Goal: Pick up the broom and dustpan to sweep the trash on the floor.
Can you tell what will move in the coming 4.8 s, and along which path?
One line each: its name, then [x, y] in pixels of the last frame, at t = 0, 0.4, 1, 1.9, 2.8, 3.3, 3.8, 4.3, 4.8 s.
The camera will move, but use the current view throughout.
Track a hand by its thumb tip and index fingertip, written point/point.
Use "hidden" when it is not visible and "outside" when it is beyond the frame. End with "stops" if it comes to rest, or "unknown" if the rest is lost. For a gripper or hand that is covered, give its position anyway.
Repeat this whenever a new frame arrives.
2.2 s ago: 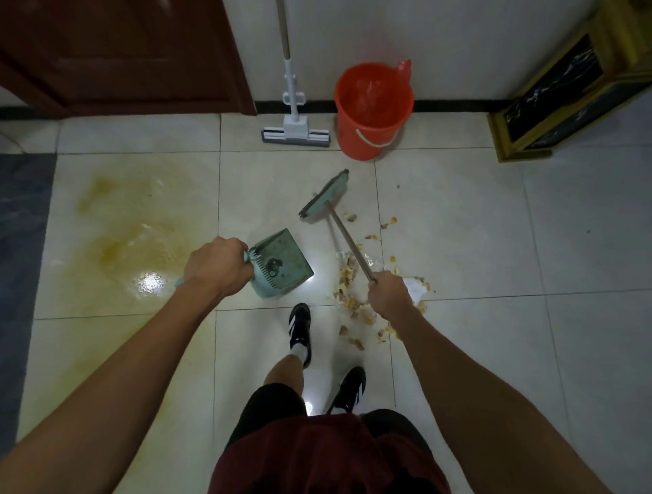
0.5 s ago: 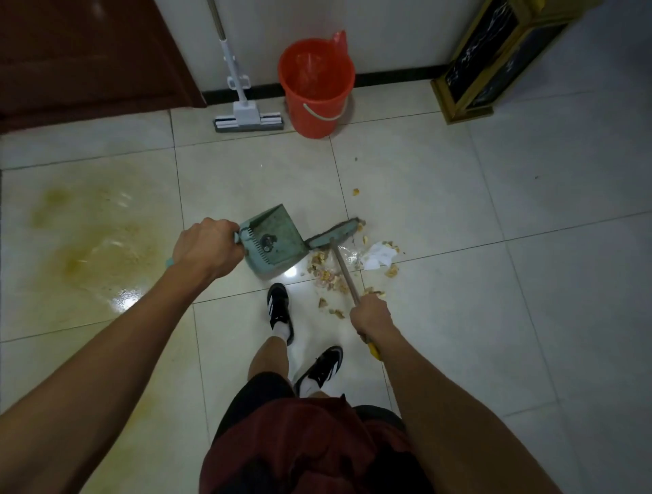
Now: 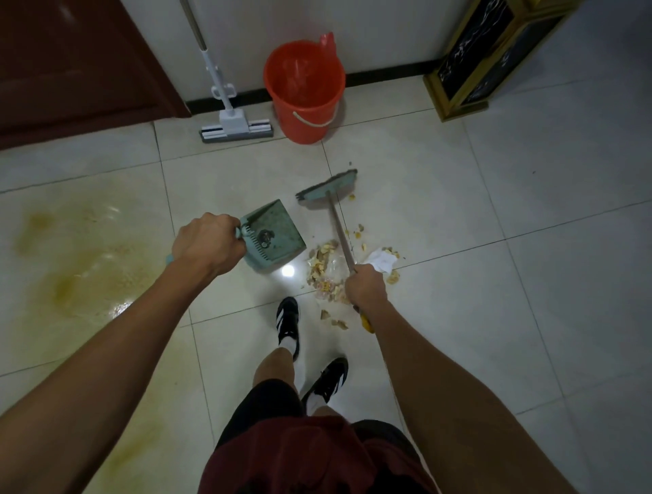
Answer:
green long-handled dustpan: [269, 236] [271, 165] [273, 163] [285, 334] [289, 403] [366, 417] [389, 480] [391, 448] [394, 429]
green broom with yellow handle tip: [340, 232] [337, 158] [333, 191] [370, 348] [343, 350] [408, 353] [423, 365] [447, 331] [470, 330]
pile of food scraps: [328, 273] [328, 273] [328, 273] [346, 309] [369, 340] [377, 328] [362, 315] stops
left hand: [237, 236]/[234, 237] [242, 167]/[241, 169] [243, 177]/[245, 181] [245, 357]/[245, 358] [255, 448]/[254, 444] [341, 446]/[331, 435] outside [374, 480]/[364, 471] [370, 455]/[365, 458]
right hand: [354, 280]/[351, 276] [348, 196]/[346, 199] [329, 235]/[335, 236] [386, 396]/[385, 384] [383, 383]/[378, 370] [462, 381]/[456, 370] [491, 428]/[478, 403] [490, 379]/[481, 368] [503, 372]/[495, 357]

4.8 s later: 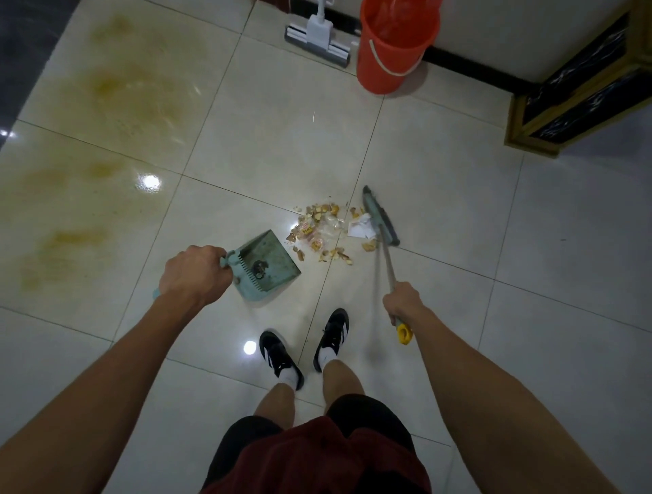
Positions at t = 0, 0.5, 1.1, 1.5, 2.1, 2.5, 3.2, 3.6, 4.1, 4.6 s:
green long-handled dustpan: [262, 267] [251, 275] [228, 292] [221, 305] [185, 324] [164, 321] [160, 317] [185, 338] [223, 354] [227, 353]
green broom with yellow handle tip: [387, 256] [329, 275] [277, 310] [267, 327] [248, 285] [205, 248] [238, 286] [279, 324] [312, 335] [348, 307]
pile of food scraps: [319, 228] [301, 237] [248, 273] [232, 286] [163, 301] [163, 301] [163, 301] [197, 308] [242, 312] [242, 312]
crumpled white paper: [362, 227] [329, 245] [272, 275] [242, 293] [175, 315] [175, 315] [175, 315] [189, 335] [242, 306] [242, 306]
left hand: [227, 264]/[222, 268] [220, 279]/[216, 276] [204, 300]/[202, 301] [189, 311]/[189, 312] [143, 334]/[146, 334] [120, 340]/[121, 346] [122, 337]/[124, 335] [135, 353]/[135, 350] [182, 357]/[179, 353] [184, 347]/[182, 340]
right hand: [391, 302]/[395, 295] [337, 326]/[344, 310] [299, 373]/[298, 346] [301, 383]/[297, 353] [284, 337]/[282, 312] [230, 289]/[235, 274] [261, 328]/[262, 321] [306, 371]/[305, 361] [346, 384]/[339, 362] [365, 378]/[364, 363]

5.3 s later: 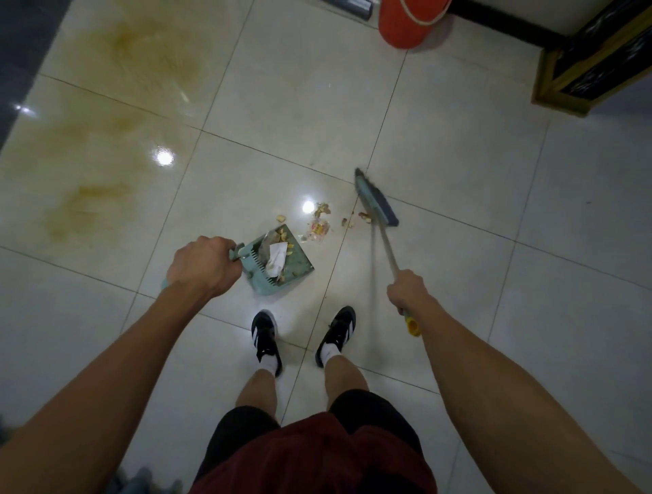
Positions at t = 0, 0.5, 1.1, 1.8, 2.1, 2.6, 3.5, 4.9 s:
green long-handled dustpan: [274, 260] [246, 275] [201, 296] [175, 289] [176, 287] [174, 297] [171, 320] [128, 364]
green broom with yellow handle tip: [386, 242] [315, 280] [264, 308] [277, 260] [252, 281] [235, 308] [250, 280] [194, 305]
pile of food scraps: [280, 241] [280, 241] [220, 284] [187, 278] [187, 278] [197, 285] [214, 290] [199, 312]
crumpled white paper: [276, 259] [276, 259] [276, 259] [276, 259] [276, 259] [276, 259] [234, 284] [208, 313]
left hand: [236, 256]/[231, 258] [208, 281]/[208, 279] [167, 296]/[168, 291] [130, 296]/[129, 299] [133, 296]/[134, 297] [136, 301]/[138, 298] [120, 340]/[117, 349] [62, 392]/[63, 395]
right hand: [397, 289]/[402, 286] [337, 333]/[339, 325] [301, 361]/[300, 343] [300, 309]/[304, 298] [280, 327]/[283, 317] [266, 356]/[270, 333] [288, 325]/[292, 304] [217, 342]/[225, 323]

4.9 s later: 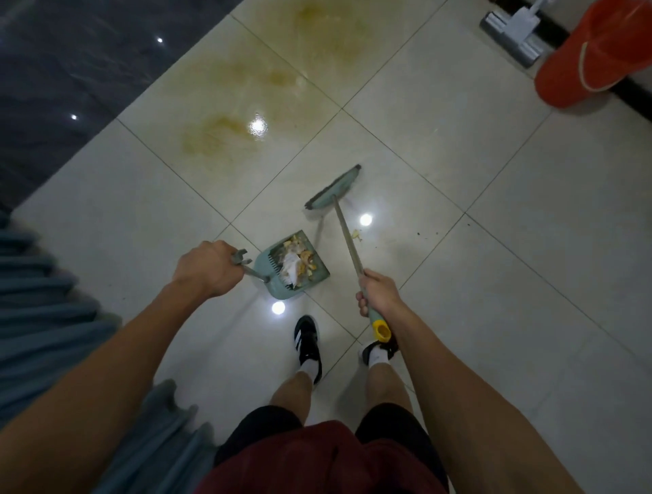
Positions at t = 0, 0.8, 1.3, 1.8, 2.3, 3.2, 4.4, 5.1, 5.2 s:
green long-handled dustpan: [290, 265] [326, 254] [327, 257] [340, 248] [343, 250] [300, 273] [350, 243] [617, 190] outside
green broom with yellow handle tip: [349, 241] [397, 284] [434, 266] [476, 260] [430, 260] [369, 278] [420, 276] outside outside
pile of food scraps: [302, 259] [330, 247] [324, 252] [322, 253] [322, 253] [322, 253] [345, 221] [473, 176] [495, 170]
crumpled white paper: [290, 267] [317, 251] [311, 256] [309, 256] [309, 256] [309, 256] [332, 226] [459, 179] [482, 172]
left hand: [239, 263]/[233, 266] [293, 249]/[287, 243] [292, 240]/[283, 240] [302, 237]/[296, 240] [314, 246]/[308, 244] [265, 265]/[254, 268] [308, 237]/[300, 239] [562, 158]/[545, 167] [607, 142]/[586, 150]
right hand: [362, 281]/[364, 270] [412, 336]/[407, 324] [442, 322]/[445, 306] [476, 323]/[478, 317] [429, 311]/[435, 308] [401, 349]/[397, 340] [446, 353]/[441, 334] outside outside

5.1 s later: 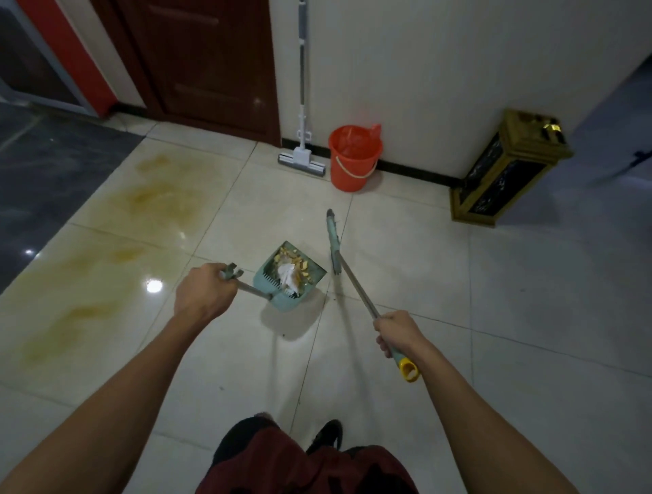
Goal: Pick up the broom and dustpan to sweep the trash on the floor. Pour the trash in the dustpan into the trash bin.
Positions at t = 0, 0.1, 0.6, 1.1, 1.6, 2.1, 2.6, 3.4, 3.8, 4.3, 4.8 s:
green long-handled dustpan: [287, 276] [307, 258] [347, 165] [368, 89] [375, 50] [372, 51] [372, 52] [377, 51] [380, 53] [388, 49] [388, 42]
green broom with yellow handle tip: [356, 282] [371, 273] [399, 207] [410, 152] [418, 128] [412, 123] [409, 127] [414, 117] [421, 103] [425, 92] [427, 88]
pile of food scraps: [297, 269] [311, 258] [347, 203] [349, 145] [346, 108] [354, 121] [354, 123] [353, 120] [356, 123] [359, 127] hidden
crumpled white paper: [286, 276] [300, 265] [337, 206] [340, 148] [338, 111] [346, 121] [349, 126] [350, 128] [350, 130] [354, 126] hidden
left hand: [234, 276]/[232, 283] [254, 256]/[251, 263] [299, 155]/[297, 162] [323, 78]/[318, 84] [349, 37]/[343, 38] [357, 51]/[353, 52] [359, 62]/[359, 62] [362, 70]/[365, 73] [368, 75]/[372, 80] [373, 77]/[374, 82] [367, 75]/[369, 77]
right hand: [379, 328]/[375, 334] [390, 311]/[386, 317] [414, 223]/[410, 227] [421, 162]/[418, 167] [430, 134]/[425, 139] [422, 130]/[419, 136] [418, 134]/[415, 139] [420, 127]/[419, 131] [424, 120]/[421, 122] [430, 114]/[426, 114] [434, 112]/[430, 113]

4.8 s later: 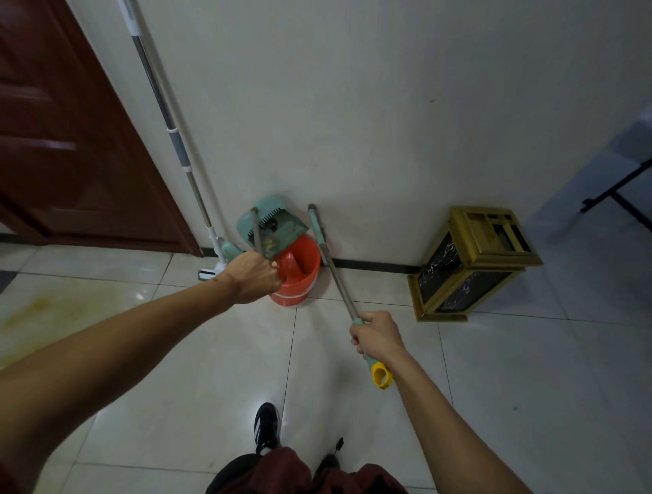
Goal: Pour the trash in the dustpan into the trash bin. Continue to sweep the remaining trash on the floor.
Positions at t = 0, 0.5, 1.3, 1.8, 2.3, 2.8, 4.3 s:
green long-handled dustpan: [270, 227] [273, 235] [275, 245] [277, 251] [285, 259] [194, 305] hidden
green broom with yellow handle tip: [341, 288] [342, 289] [297, 248] [294, 262] [306, 270] [278, 310] outside
right hand: [357, 332]/[352, 331] [359, 340]/[359, 332] [333, 326]/[332, 296] [330, 330]/[328, 305] [341, 337]/[338, 309] [310, 368]/[309, 349] outside

